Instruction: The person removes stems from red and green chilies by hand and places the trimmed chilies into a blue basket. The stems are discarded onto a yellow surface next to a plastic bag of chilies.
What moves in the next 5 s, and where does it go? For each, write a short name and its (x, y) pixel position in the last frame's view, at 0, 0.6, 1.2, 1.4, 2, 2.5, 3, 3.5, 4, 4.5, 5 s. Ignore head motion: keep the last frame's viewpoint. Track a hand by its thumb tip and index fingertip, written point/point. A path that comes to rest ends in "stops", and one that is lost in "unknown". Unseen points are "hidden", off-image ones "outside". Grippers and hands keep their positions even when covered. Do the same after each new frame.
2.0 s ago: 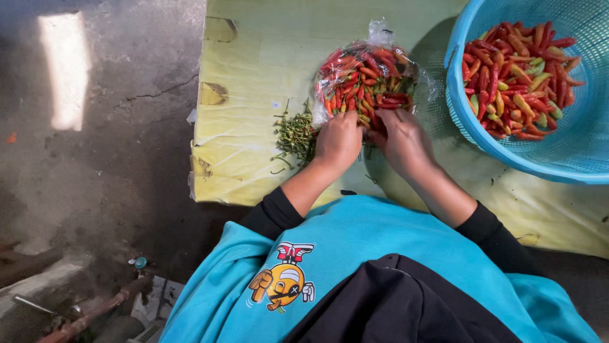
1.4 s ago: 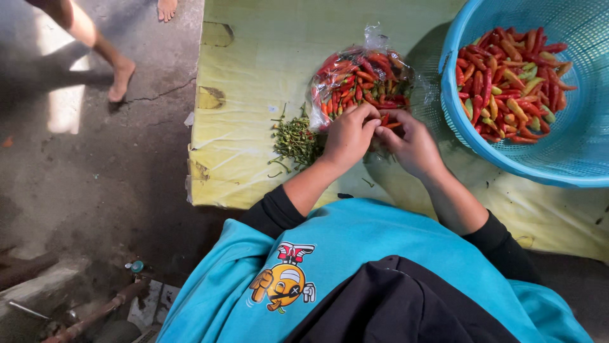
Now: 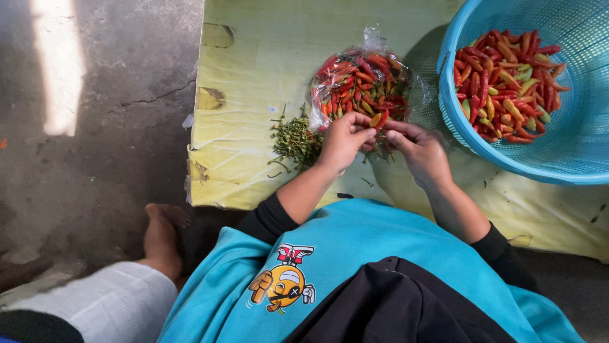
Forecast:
small bunch of orange and red chilies: (381, 121) (396, 132) (395, 132) (395, 131) (400, 128) (428, 123) hidden hidden hidden hidden hidden
left hand: (372, 131)/(372, 124) (378, 137)/(375, 133) (375, 138)/(376, 135) (375, 136)/(377, 134) (378, 138)/(381, 139) (358, 128)/(363, 127) (347, 132)/(345, 123) (353, 141)/(354, 140) (374, 139)/(373, 142) (374, 146)/(378, 140) (375, 141)/(378, 140)
right hand: (390, 134)/(387, 124) (389, 136)/(385, 132) (394, 135)/(386, 133) (396, 133)/(390, 132) (397, 131)/(398, 124) (427, 127)/(424, 120) (451, 137)/(456, 136) (373, 149)/(375, 135) (384, 135)/(387, 130) (392, 133)/(388, 133) (389, 132)/(399, 130)

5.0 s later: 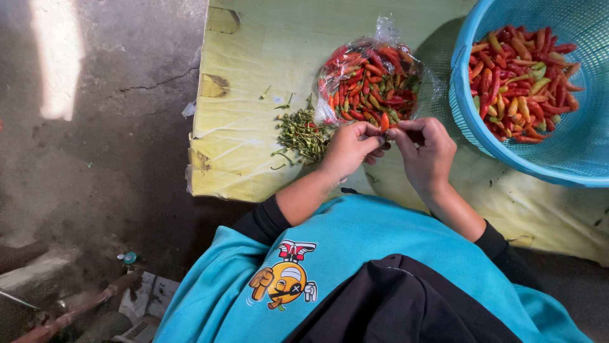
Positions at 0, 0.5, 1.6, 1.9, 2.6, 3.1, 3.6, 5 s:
small bunch of red chilies: hidden hidden hidden hidden hidden (414, 121) (410, 111) (370, 110)
left hand: (380, 138)/(383, 137) (383, 139)/(389, 138) (272, 125)/(269, 118) (284, 112)/(275, 97) (358, 144)/(358, 113) (377, 145)/(374, 124) (385, 141)/(386, 126) (368, 118)/(372, 118)
right hand: (395, 129)/(405, 127) (399, 124)/(392, 126) (468, 99)/(451, 92) unknown

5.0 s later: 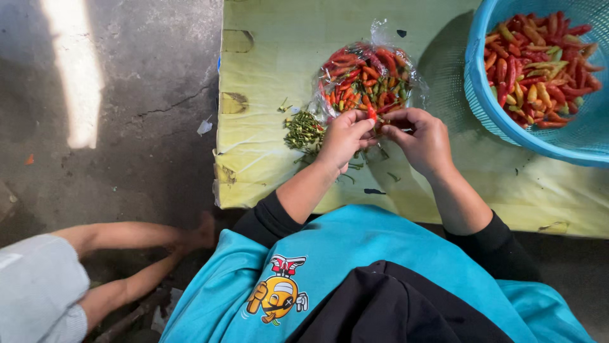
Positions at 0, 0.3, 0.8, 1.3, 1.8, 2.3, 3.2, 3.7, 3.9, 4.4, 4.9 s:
small bunch of red chilies: (372, 112) (373, 113) (377, 124) (372, 119) (375, 115) (380, 121) (412, 138) hidden hidden hidden hidden
left hand: (371, 120)/(375, 119) (374, 121)/(374, 113) (368, 127)/(368, 122) (362, 115)/(361, 117) (370, 125)/(372, 126) (372, 130)/(372, 126) (356, 135)/(360, 129) (317, 130)/(319, 113) (348, 139)/(348, 122) (350, 139)/(354, 132) (352, 123)/(352, 119)
right hand: (386, 130)/(387, 117) (382, 129)/(382, 118) (374, 136)/(382, 116) (383, 135)/(381, 125) (377, 128)/(392, 113) (388, 122)/(385, 117) (425, 123)/(412, 124) (519, 96)/(538, 75) (368, 139)/(364, 112) (384, 133)/(376, 119) (396, 121)/(397, 107)

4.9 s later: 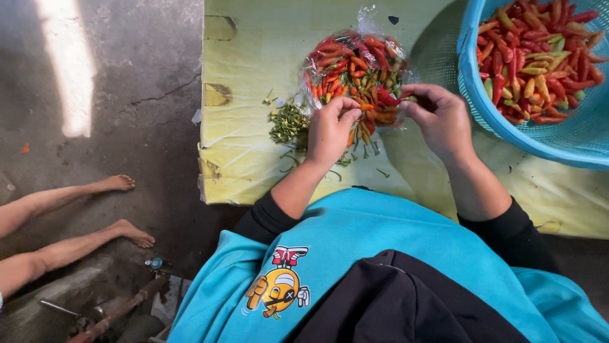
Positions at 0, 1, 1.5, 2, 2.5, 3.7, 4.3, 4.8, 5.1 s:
small bunch of red and orange chilies: (388, 99) (383, 118) (376, 112) (373, 111) (370, 126) (382, 141) (384, 144) (400, 137) (381, 137)
left hand: (357, 110)/(356, 107) (375, 124)/(367, 110) (374, 120)/(373, 119) (378, 124)/(373, 129) (376, 132)/(381, 132) (371, 125)/(374, 129) (376, 140)/(378, 145) (373, 143)/(368, 147) (376, 152)/(373, 147)
right hand: (403, 107)/(403, 92) (389, 111)/(386, 101) (392, 113)/(387, 100) (382, 135)/(390, 128) (379, 146)/(384, 138) (391, 141)/(399, 135) (390, 162)/(386, 157) (409, 141)/(398, 133) (387, 140)/(382, 138)

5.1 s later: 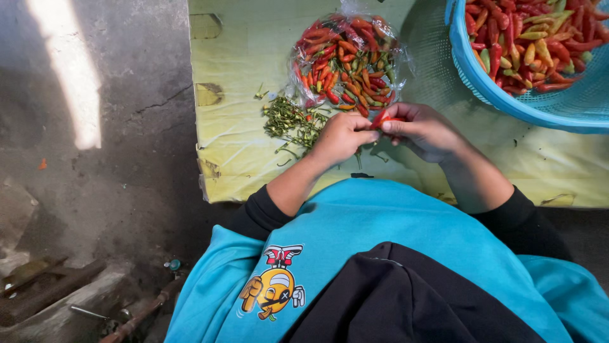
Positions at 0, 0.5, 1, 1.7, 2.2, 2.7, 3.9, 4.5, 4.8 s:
small bunch of red and orange chilies: (381, 121) (377, 123) (383, 119) (382, 118) (403, 120) hidden hidden hidden hidden
small bunch of yellow-orange chilies: hidden hidden hidden hidden hidden (352, 143) (376, 120) stops
left hand: (377, 137)/(374, 133) (376, 132)/(379, 131) (369, 125)/(370, 128) (372, 135)/(369, 135) (356, 119)/(354, 116) (311, 113)/(306, 102) (365, 134)/(365, 127) (366, 131)/(365, 125) (359, 126)/(363, 123)
right hand: (387, 124)/(382, 122) (390, 116)/(379, 118) (387, 127)/(383, 119) (392, 123)/(382, 115) (411, 100)/(402, 105) (449, 86)/(458, 80) (378, 126)/(373, 116) (373, 127)/(373, 116) (368, 135)/(364, 125)

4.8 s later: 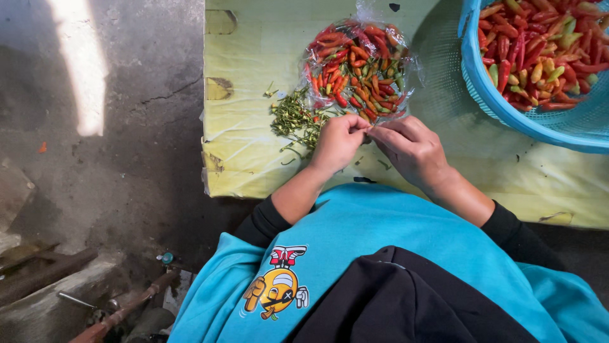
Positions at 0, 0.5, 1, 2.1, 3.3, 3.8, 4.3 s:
left hand: (368, 130)/(371, 127) (375, 136)/(375, 130) (370, 131)/(374, 125) (358, 128)/(363, 111) (366, 112)/(364, 95) (366, 101)/(368, 92) (371, 105)/(372, 101)
right hand: (377, 140)/(374, 129) (395, 117)/(390, 121) (393, 120)/(390, 118) (376, 117)/(378, 101) (383, 114)/(378, 102) (386, 114)/(378, 103) (401, 93)/(389, 89)

